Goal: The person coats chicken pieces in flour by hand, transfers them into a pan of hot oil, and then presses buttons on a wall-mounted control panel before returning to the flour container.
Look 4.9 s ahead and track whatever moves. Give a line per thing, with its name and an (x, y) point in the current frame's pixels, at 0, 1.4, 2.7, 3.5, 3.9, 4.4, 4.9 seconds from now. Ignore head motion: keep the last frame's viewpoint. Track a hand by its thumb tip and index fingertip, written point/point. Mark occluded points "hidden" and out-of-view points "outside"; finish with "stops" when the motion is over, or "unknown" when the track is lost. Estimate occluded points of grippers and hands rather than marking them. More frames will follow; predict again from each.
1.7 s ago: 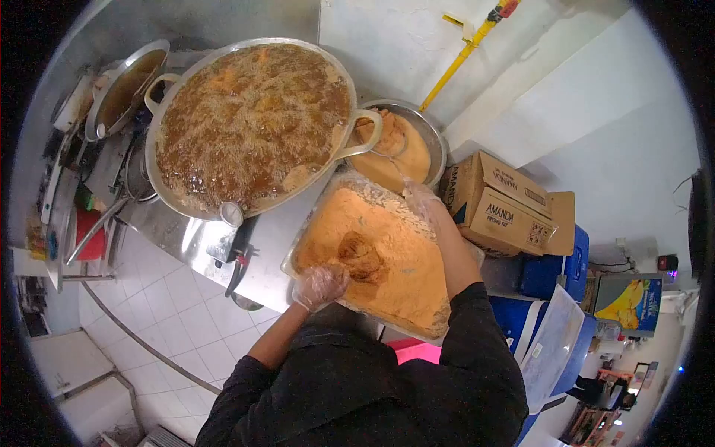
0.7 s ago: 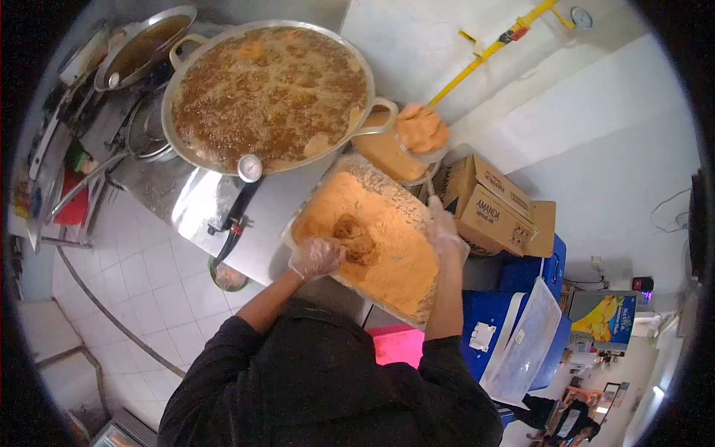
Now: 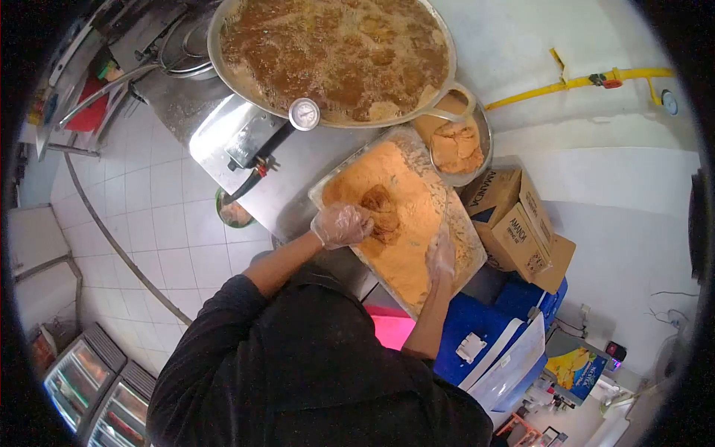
metal mesh strainer: (457, 152) (483, 120) (446, 135) (501, 126) (490, 142) (473, 156) (485, 125)
batch of battered chicken pieces: (457, 146) (386, 213) stops
single battered chicken piece: hidden hidden hidden (535, 120) (519, 144) (497, 153) (424, 200)
left hand: (363, 228)/(361, 220) (373, 210)/(362, 214) (374, 217)/(362, 221) stops
right hand: (445, 229)/(436, 244) (502, 144)/(505, 144) (461, 171)/(463, 174) (481, 185)/(470, 197) (467, 197)/(459, 210) (441, 226)/(430, 232) (495, 180)/(492, 185)

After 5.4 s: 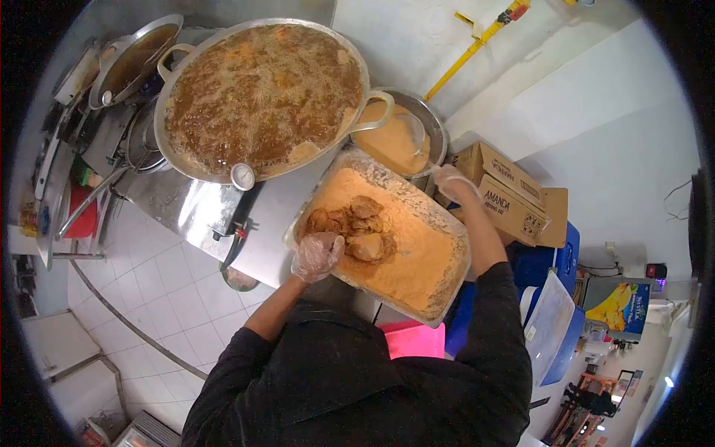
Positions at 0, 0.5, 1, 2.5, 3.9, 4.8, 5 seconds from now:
metal mesh strainer: (411, 134) (387, 135) (425, 123) (402, 156) stops
batch of battered chicken pieces: (350, 234) (350, 234) (350, 234) (350, 234) (350, 234) (365, 251) (374, 251)
left hand: (340, 243)/(331, 248) (340, 241)/(331, 250) (340, 244)/(333, 248) (347, 277)/(338, 276) (346, 297)/(348, 285) (308, 220)/(315, 205) (368, 231)/(368, 219)
right hand: (435, 174)/(440, 178) (426, 171)/(424, 187) (464, 159)/(465, 158) (388, 266)/(380, 273) (321, 222)/(318, 210) (395, 222)/(399, 221) (381, 213)/(379, 213)

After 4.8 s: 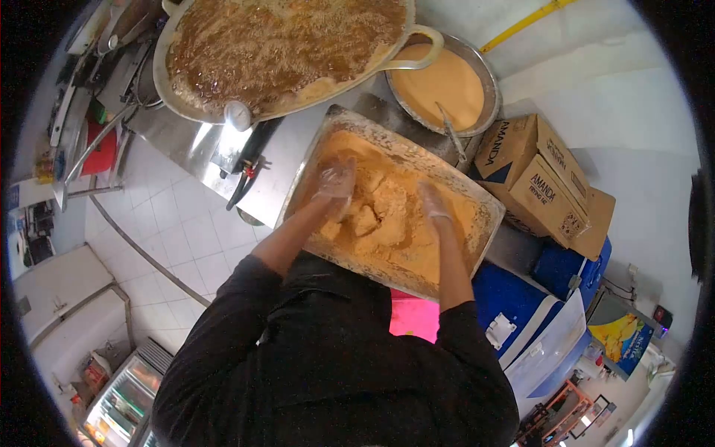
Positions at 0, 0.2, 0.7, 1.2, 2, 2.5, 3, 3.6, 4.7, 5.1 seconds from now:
batch of battered chicken pieces: (374, 212) (386, 217) (380, 218) (395, 229) (398, 228) (396, 228) (393, 226) (389, 231) (411, 227) (393, 232)
left hand: (318, 165)/(328, 149) (384, 188)/(387, 174) (331, 217)/(327, 195) (388, 202)/(385, 194) (384, 193)/(376, 182) (381, 177)/(378, 165) (365, 197)/(353, 186) (387, 225)/(390, 202) (367, 178)/(389, 203) (388, 184)/(380, 172)
right hand: (417, 183)/(424, 181) (400, 172)/(400, 170) (404, 224)/(411, 209) (392, 217)/(413, 205) (412, 200)/(421, 196) (415, 211)/(423, 192) (383, 232)/(385, 216) (389, 211)/(406, 202) (435, 251)/(419, 239) (431, 204)/(436, 206)

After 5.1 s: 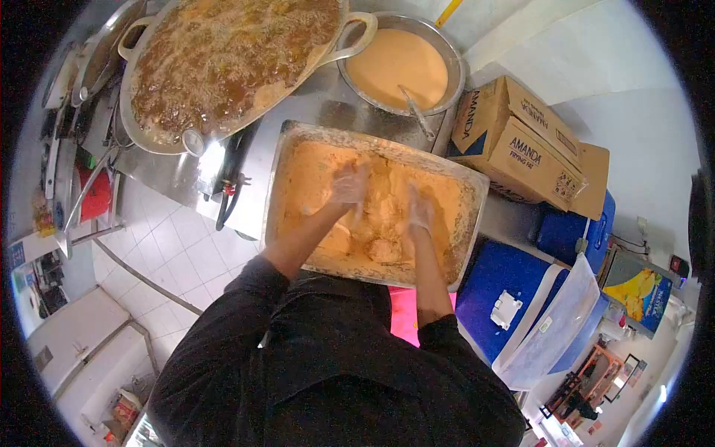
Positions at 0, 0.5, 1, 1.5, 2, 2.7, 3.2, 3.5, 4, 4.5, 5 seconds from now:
batch of battered chicken pieces: (372, 223) (369, 222) (366, 220) (366, 220) (365, 227) (365, 221) (368, 215) (362, 226) (363, 224) (358, 215) (360, 223)
left hand: (366, 177)/(357, 166) (365, 168)/(363, 161) (329, 216)/(319, 200) (374, 188)/(361, 182) (352, 171)/(352, 164) (378, 198)/(372, 196) (359, 157)/(351, 159) (353, 210)/(348, 188) (368, 193)/(355, 191) (356, 198)/(353, 170) (369, 167)/(365, 173)
right hand: (412, 189)/(420, 190) (390, 169)/(399, 164) (393, 229)/(399, 209) (366, 203)/(383, 186) (361, 184)/(369, 176) (361, 208)/(369, 193) (392, 163)/(398, 158) (376, 245)/(385, 211) (389, 207)/(384, 207) (376, 225)/(391, 198) (367, 181)/(376, 177)

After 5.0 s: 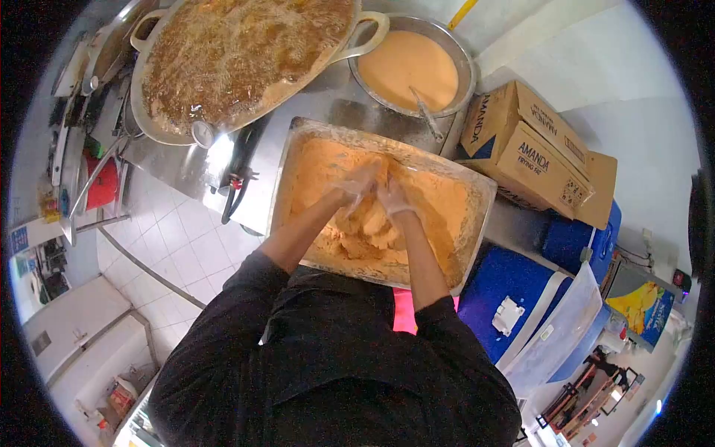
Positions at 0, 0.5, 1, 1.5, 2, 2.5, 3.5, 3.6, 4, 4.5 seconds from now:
rectangular container of orange flour: (382, 205) (382, 205) (382, 205) (375, 209) (254, 276) (141, 293) (93, 154) (92, 145) (107, 124) (100, 126)
batch of battered chicken pieces: (366, 223) (361, 220) (98, 138) stops
left hand: (378, 166)/(373, 172) (380, 202)/(378, 190) (427, 216)/(431, 228) (278, 195)/(273, 195) (165, 289)/(185, 297) (118, 335)/(128, 335) (78, 197)/(79, 193) (77, 190)/(80, 186) (86, 169)/(88, 168) (78, 167)/(84, 165)
right hand: (375, 181)/(384, 177) (417, 223)/(427, 203) (443, 216)/(448, 206) (464, 251)/(473, 250) (346, 299)/(365, 295) (149, 260)/(159, 254) (101, 107)/(106, 104) (99, 105)/(103, 103) (128, 146)/(130, 142) (130, 129)/(131, 131)

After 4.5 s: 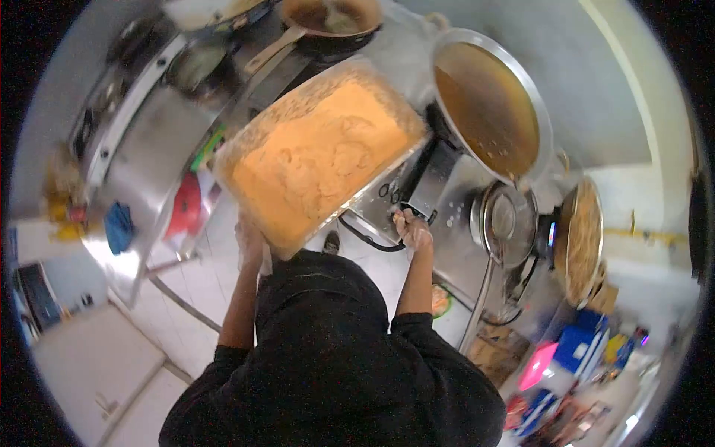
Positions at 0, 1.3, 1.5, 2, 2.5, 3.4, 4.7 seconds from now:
rectangular container of orange flour: (320, 156) (277, 152) (279, 154) (283, 157) (279, 157) (305, 155) (313, 155)
gas burner valve knob: (399, 212) (413, 223) (421, 226) (426, 229) (421, 226) hidden hidden
left hand: (248, 211)/(254, 208) (227, 199)/(245, 209) (230, 201)/(247, 212) (235, 206)/(249, 218) stops
right hand: (406, 212)/(401, 212) (413, 220)/(414, 215) (421, 224)/(421, 220) (425, 220)/(419, 222) (412, 229)/(412, 233) (347, 162)/(345, 147) (328, 160)/(342, 154)

